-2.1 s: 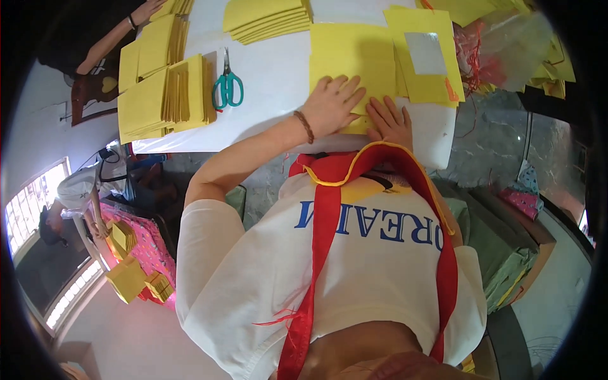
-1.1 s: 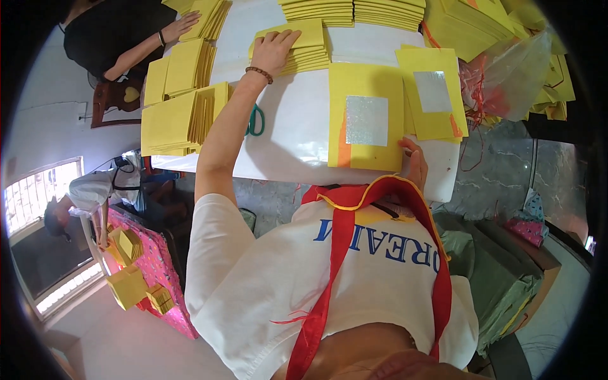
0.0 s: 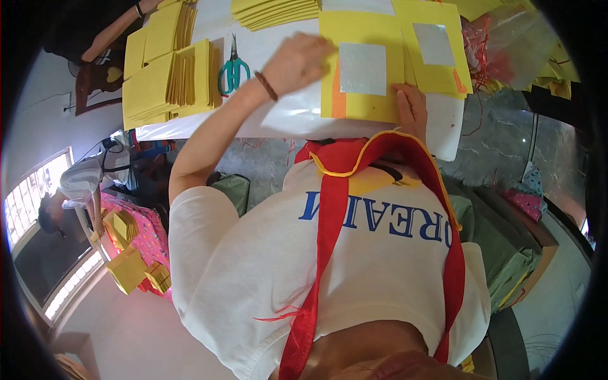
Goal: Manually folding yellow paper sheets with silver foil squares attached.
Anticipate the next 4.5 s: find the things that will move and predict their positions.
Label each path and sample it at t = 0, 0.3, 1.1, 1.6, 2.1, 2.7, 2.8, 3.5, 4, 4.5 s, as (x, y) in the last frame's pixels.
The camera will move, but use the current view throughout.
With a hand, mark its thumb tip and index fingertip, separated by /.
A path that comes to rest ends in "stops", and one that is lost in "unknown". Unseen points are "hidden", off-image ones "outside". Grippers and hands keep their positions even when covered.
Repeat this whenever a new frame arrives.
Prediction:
yellow foil paper sheets: (362, 66) (361, 68) (361, 65) (361, 65) (360, 65) (361, 66) (361, 65) (362, 60) (366, 91) (363, 82)
left hand: (321, 68)/(330, 48) (338, 117)/(347, 100) (335, 109)/(345, 105) (334, 120)/(346, 105) (332, 104)/(340, 98) (332, 115)/(339, 105) (332, 111)/(337, 105) (338, 92)/(338, 63) (324, 104)/(344, 94) (334, 91)/(332, 88)
right hand: (400, 95)/(395, 88) (401, 93)/(394, 87) (416, 99)/(397, 87) (419, 95)/(397, 86) (408, 100)/(398, 86) (403, 99)/(397, 84) (403, 100)/(397, 84) (395, 98)/(397, 85) (395, 110)/(397, 93) (384, 106)/(383, 98)

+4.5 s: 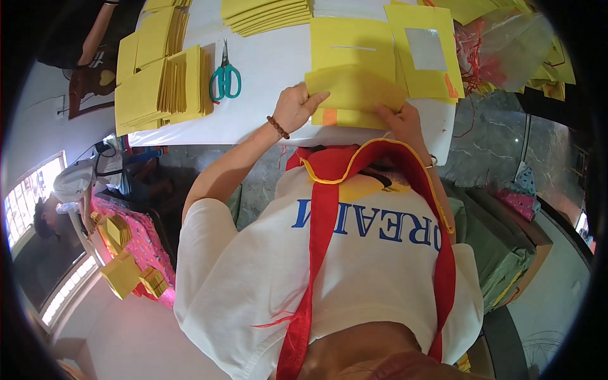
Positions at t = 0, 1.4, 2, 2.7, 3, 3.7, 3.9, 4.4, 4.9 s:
yellow foil paper sheets: (354, 87) (354, 76) (353, 78) (351, 78) (337, 57) outside outside outside hidden
left hand: (325, 96)/(323, 93) (336, 73)/(328, 54) (369, 92)/(367, 62) (359, 101)/(370, 78) (336, 70)/(356, 47) (262, 9)/outside (270, 24)/outside (267, 20)/outside (333, 118)/(345, 96)
right hand: (375, 111)/(374, 103) (375, 89)/(383, 74) (376, 110)/(384, 89) (378, 117)/(378, 97) (415, 106)/(407, 86) (407, 101)/(392, 94) (405, 102)/(390, 96) (406, 104)/(393, 99) (390, 104)/(390, 96)

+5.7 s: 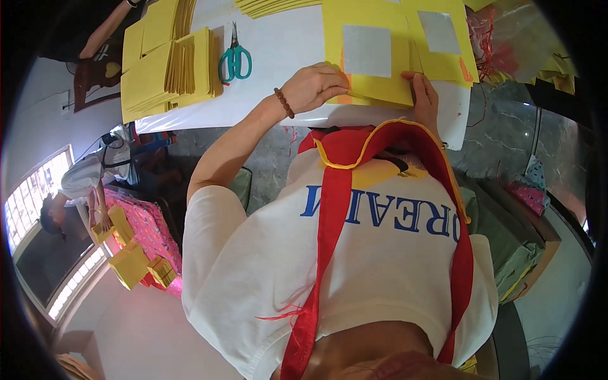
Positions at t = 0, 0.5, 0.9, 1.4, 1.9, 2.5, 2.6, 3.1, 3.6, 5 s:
yellow foil paper sheets: (367, 50) (367, 48) (367, 48) (367, 46) (368, 49) (371, 64) (369, 56) stops
left hand: (346, 95)/(346, 86) (340, 83)/(339, 82) (339, 79)/(339, 80) (339, 77)/(339, 79) (328, 72)/(347, 58) (335, 78)/(331, 77) (337, 61)/(328, 68) (336, 58)/(330, 54) (329, 51)/(321, 42) (368, 87)/(377, 65)
right hand: (417, 76)/(404, 75) (416, 75)/(403, 75) (418, 75)/(403, 74) (400, 87)/(402, 77) (402, 90)/(405, 76) (393, 89)/(397, 81) (393, 75)/(400, 65) (392, 70)/(399, 55) (391, 69)/(397, 55) (381, 98)/(386, 74)

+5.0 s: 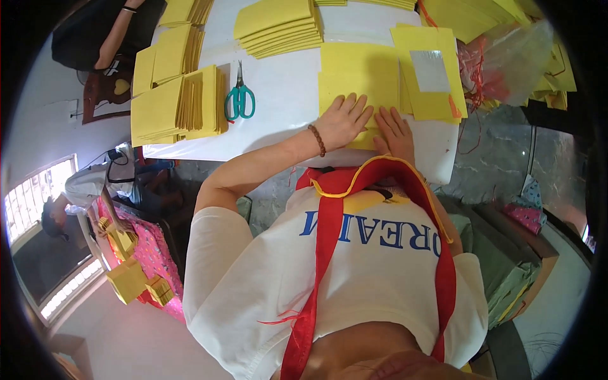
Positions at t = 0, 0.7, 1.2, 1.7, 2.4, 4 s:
yellow foil paper sheets: (359, 101) (316, 21) (276, 11) (278, 11) (277, 9) hidden
stack of folded yellow papers: (277, 27) (277, 27) (277, 27) (277, 27) (288, 26) (301, 21)
left hand: (362, 128)/(370, 107) (295, 40)/(311, 19) (263, 23)/(278, 7) (282, 33)/(282, 12) (287, 35)/(288, 9) (280, 44)/(295, 28)
right hand: (374, 138)/(379, 115) (418, 125)/(405, 112) (417, 145)/(413, 130) (412, 143)/(409, 132) (410, 142)/(407, 132) unknown

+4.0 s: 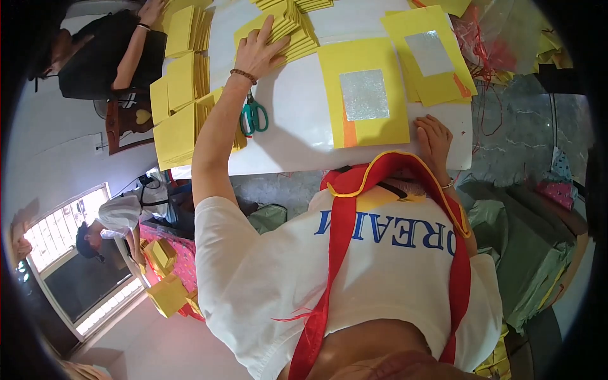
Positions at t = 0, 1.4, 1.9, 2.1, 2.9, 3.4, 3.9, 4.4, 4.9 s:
stack of folded yellow papers: (277, 36) (256, 29) (246, 28) (229, 21) (248, 23) (241, 27) (195, 17) outside outside
left hand: (279, 57)/(288, 38) (260, 37)/(263, 45) (257, 43)/(256, 41) (256, 47)/(237, 35) (290, 57)/(263, 39) (291, 69)/(263, 49) (271, 53)/(243, 38) (254, 35)/(248, 25) outside

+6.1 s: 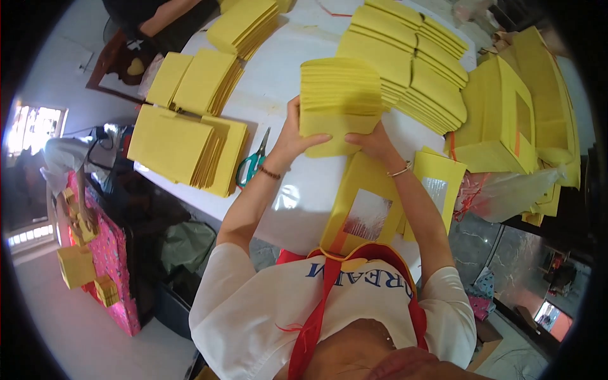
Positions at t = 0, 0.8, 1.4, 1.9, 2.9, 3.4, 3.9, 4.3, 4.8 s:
stack of folded yellow papers: (340, 104) (388, 31) (391, 12) (395, 9) hidden hidden hidden hidden hidden
left hand: (332, 139)/(309, 96) (377, 13)/(371, 8) outside/(385, 7) outside (342, 166)/(341, 150) (334, 198)/(331, 177) (331, 238)/(342, 225) (334, 236)/(336, 231) (334, 228)/(335, 225)
right hand: (342, 140)/(354, 98) (415, 92)/(413, 85) (376, 136)/(380, 131) (376, 136)/(380, 129) (411, 202)/(413, 190) (392, 224)/(397, 209) (382, 243)/(383, 233) (376, 249)/(380, 236) (376, 249)/(382, 234)

